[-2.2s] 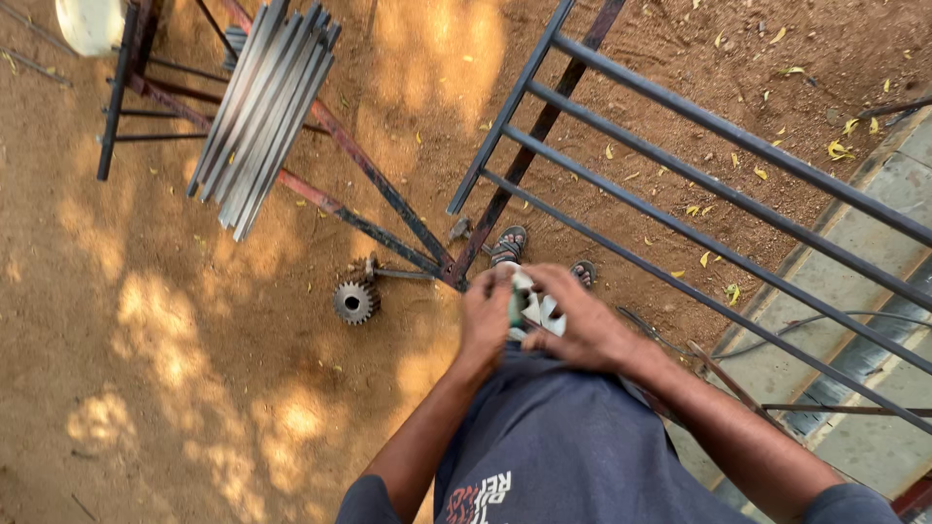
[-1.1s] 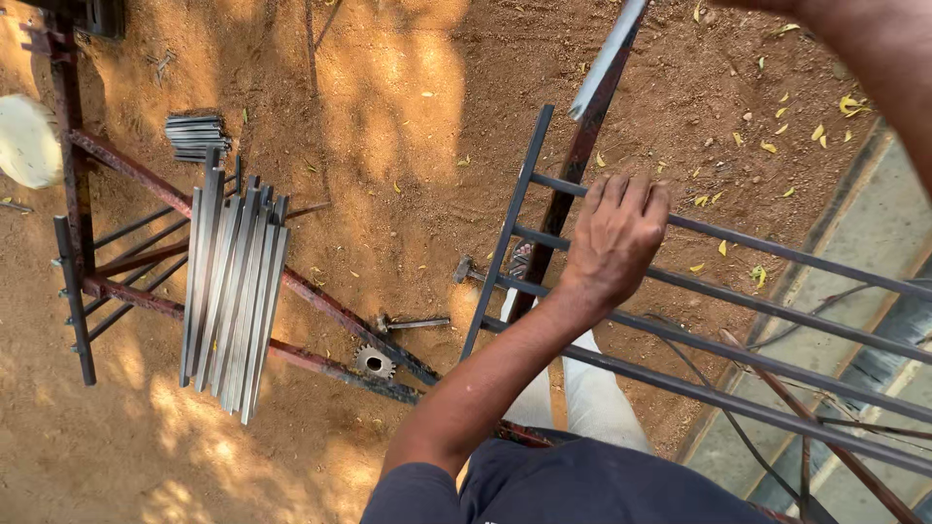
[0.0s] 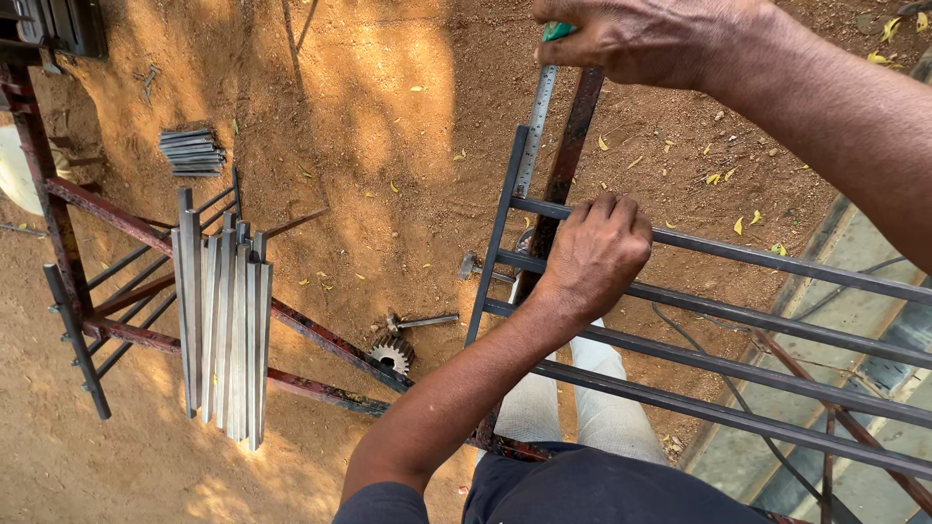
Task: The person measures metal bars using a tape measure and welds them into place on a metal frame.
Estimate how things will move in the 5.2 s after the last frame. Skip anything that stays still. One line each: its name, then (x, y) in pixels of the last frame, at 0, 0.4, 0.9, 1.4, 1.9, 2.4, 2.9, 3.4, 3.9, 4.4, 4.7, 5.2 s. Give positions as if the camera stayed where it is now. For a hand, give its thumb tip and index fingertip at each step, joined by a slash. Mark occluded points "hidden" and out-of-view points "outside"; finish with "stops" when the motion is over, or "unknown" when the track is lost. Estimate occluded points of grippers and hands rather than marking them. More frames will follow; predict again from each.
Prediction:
white and green tape measure: (561, 29) (560, 33) (558, 31) (635, 14) (634, 6) (529, 95) stops
left hand: (623, 235)/(624, 228) (622, 239)/(625, 231) (626, 237)/(626, 227) (625, 234)/(626, 228) (621, 235)/(628, 221) (622, 226)/(630, 213) (624, 231)/(631, 226) (521, 264)/(549, 253) (543, 251)/(540, 242) (556, 224)/(568, 222) (560, 204)/(565, 199) (576, 206)/(579, 195)
right hand: (591, 39)/(556, 57) (598, 45)/(560, 55) (588, 42)/(557, 57) (630, 35)/(623, 12) (624, 0)/outside outside (846, 328)/(852, 319) (734, 502)/(744, 498) (778, 505)/(754, 501) (824, 497)/(806, 501) unknown

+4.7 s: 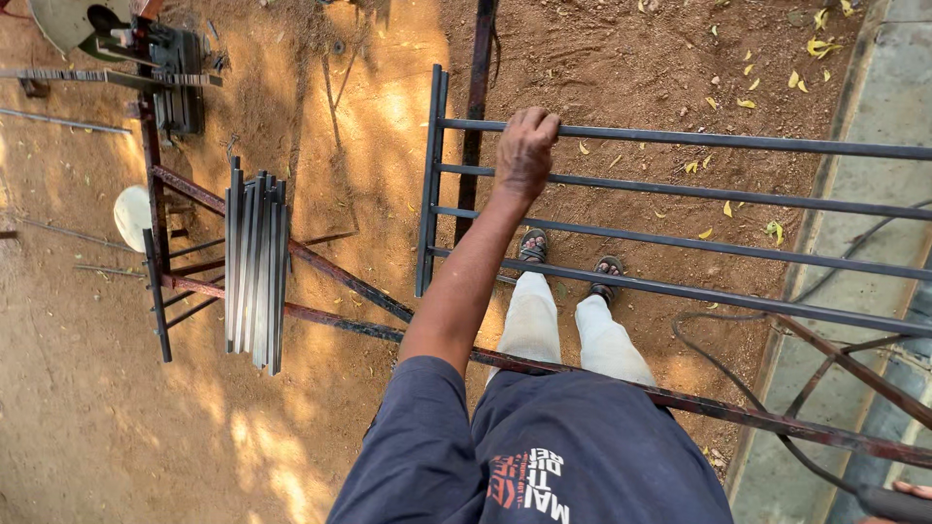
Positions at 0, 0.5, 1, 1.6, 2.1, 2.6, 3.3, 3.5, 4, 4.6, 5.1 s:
white and green tape measure: outside outside outside outside outside outside outside outside outside (490, 121) (561, 365)
black welding electrode holder with rod: (834, 437) (652, 340) (607, 314) (603, 309) (637, 312) (658, 314) (708, 340) (776, 383) (843, 501) (839, 511) (826, 510)
left hand: (549, 124)/(554, 121) (563, 123)/(565, 114) (560, 127)/(562, 122) (559, 130)/(531, 99) (501, 116)/(501, 106) (470, 109)/(475, 105) (453, 105)/(474, 100) (464, 120)/(465, 95) outside (429, 74)/(473, 65) (546, 315)/(549, 315)

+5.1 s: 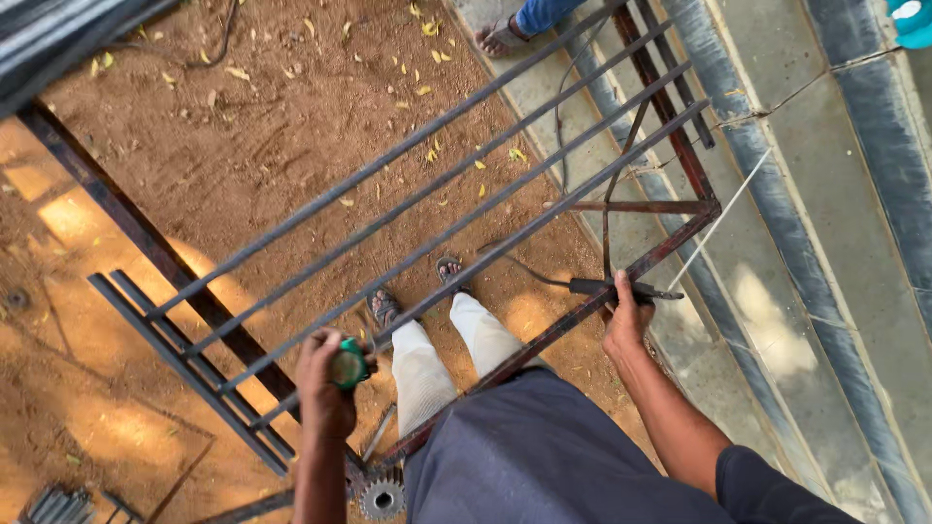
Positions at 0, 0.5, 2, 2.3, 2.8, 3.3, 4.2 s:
white and green tape measure: (347, 364) (414, 364) (290, 456) (286, 450) (287, 445) (298, 441) (314, 440)
black welding electrode holder with rod: (615, 290) (604, 271) stops
left hand: (330, 338)/(337, 336) (408, 350)/(409, 341) (296, 430)/(303, 429) (291, 424)/(297, 426) (291, 422)/(294, 426) (298, 421)/(301, 424) (346, 404)/(288, 436)
right hand: (621, 272)/(623, 279) (619, 266)/(610, 272) (230, 219)/(232, 205) (281, 195)/(281, 186) (297, 188)/(295, 182) (299, 186)/(298, 180) (289, 176)/(287, 168)

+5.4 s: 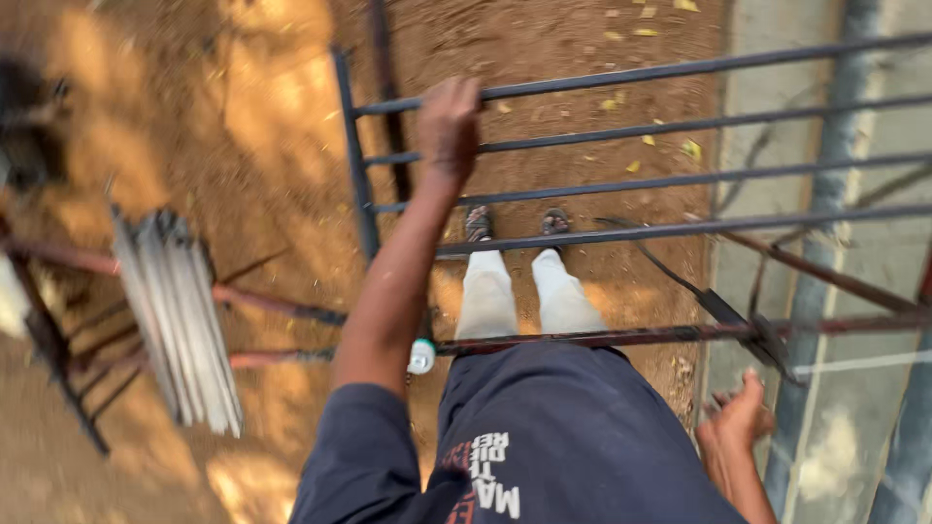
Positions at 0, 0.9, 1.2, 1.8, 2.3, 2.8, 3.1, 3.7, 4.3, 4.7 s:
black welding electrode holder with rod: (735, 323) (787, 375) (728, 348) (518, 277) (510, 267) (511, 268) (509, 272) (512, 273) (493, 269) (505, 271)
left hand: (475, 95)/(477, 89) (441, 99)/(448, 90) (454, 92)/(453, 85) (450, 93)/(449, 82) stops
right hand: (755, 365)/(743, 380) (815, 356)/(830, 353) (682, 353)/(719, 293) (473, 320)/(525, 217) (472, 311)/(522, 212) (473, 314)/(521, 217) (472, 318)/(520, 220) (471, 315)/(519, 219) (456, 318)/(497, 219) (463, 318)/(508, 220)

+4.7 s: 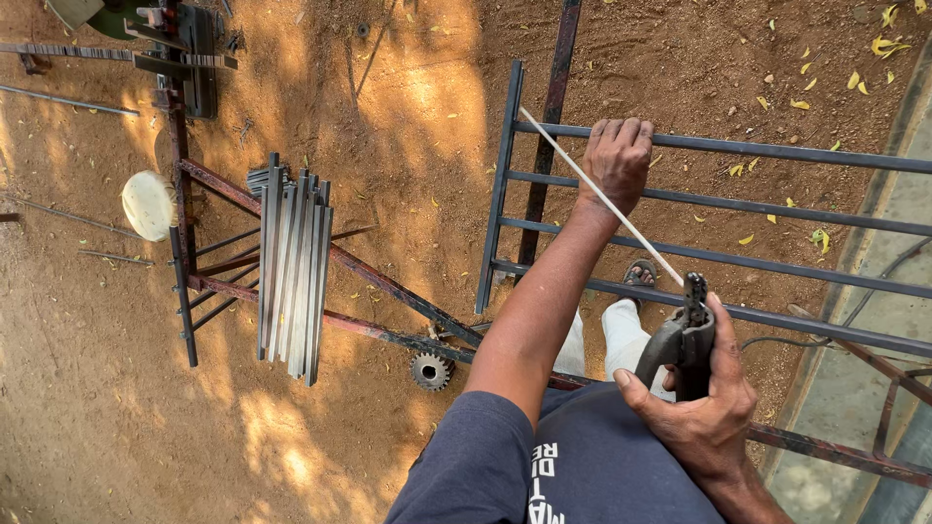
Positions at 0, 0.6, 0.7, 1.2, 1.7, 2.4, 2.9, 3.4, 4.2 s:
black welding electrode holder with rod: (686, 346) (681, 348) (687, 347) (691, 343) (678, 345) (712, 360) (894, 445) outside outside
left hand: (640, 133)/(646, 118) (640, 136)/(645, 122) (639, 136)/(645, 121) (642, 143)/(648, 124) (643, 143)/(649, 124) (635, 142)/(642, 122) (641, 140)/(649, 122) (567, 147)/(583, 139) (882, 216)/(848, 216)
right hand: (622, 377)/(706, 296) (620, 379)/(703, 298) (622, 379)/(706, 298) (618, 379)/(700, 298) (608, 382)/(687, 300) (626, 379)/(725, 303) (786, 428)/(873, 412) unknown

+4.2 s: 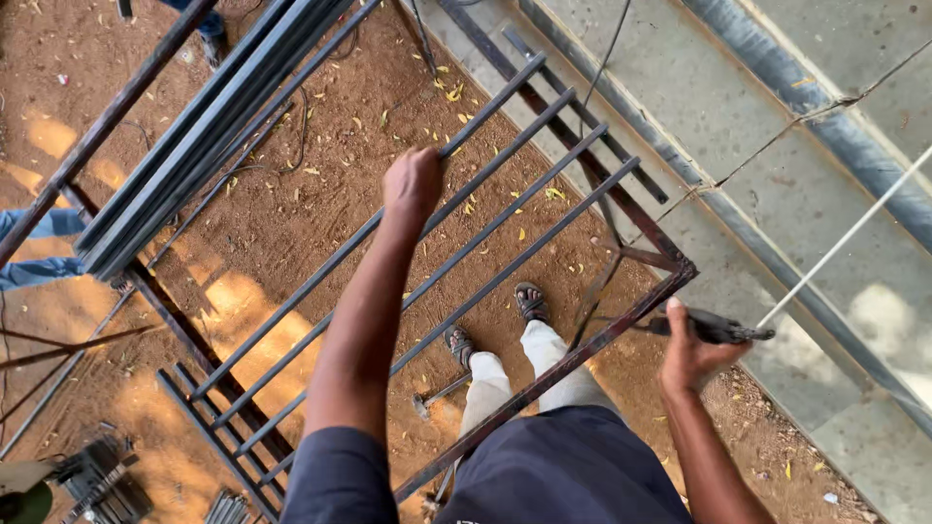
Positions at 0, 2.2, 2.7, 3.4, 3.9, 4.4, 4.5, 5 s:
white and green tape measure: (346, 511) (346, 511) (343, 519) (455, 422) (704, 377) hidden hidden hidden
black welding electrode holder with rod: (705, 327) hidden hidden (703, 348) stops
short square steel bar: hidden outside outside (311, 480) (575, 242) (580, 205) (571, 203) (596, 181)
left hand: (439, 165)/(434, 178) outside outside (340, 497)/(329, 476) (605, 264)/(593, 265) (619, 229)/(604, 232) (610, 230)/(595, 233) (633, 203)/(613, 208)
right hand: (677, 306)/(736, 320) (501, 338)/(492, 315) (381, 513)/outside (455, 416)/(446, 416) (697, 343)/(692, 329) (724, 169)/(703, 172) (716, 173)/(708, 177) (697, 194)/(708, 204)

